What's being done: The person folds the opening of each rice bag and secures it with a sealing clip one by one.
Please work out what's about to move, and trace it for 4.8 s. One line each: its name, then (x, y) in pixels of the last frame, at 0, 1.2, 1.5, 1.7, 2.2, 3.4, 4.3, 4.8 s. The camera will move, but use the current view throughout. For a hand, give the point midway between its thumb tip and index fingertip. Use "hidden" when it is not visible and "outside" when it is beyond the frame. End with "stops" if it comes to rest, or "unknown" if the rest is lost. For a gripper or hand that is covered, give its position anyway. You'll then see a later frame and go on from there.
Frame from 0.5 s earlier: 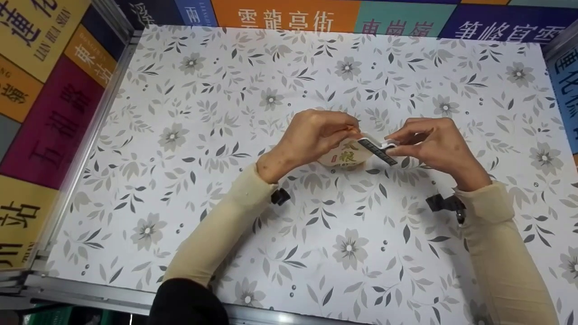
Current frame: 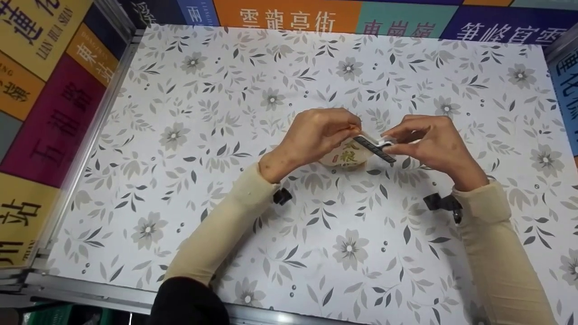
left hand: (364, 127) (358, 121) (358, 121) (359, 120) (358, 116) (356, 115) (351, 119) (350, 117)

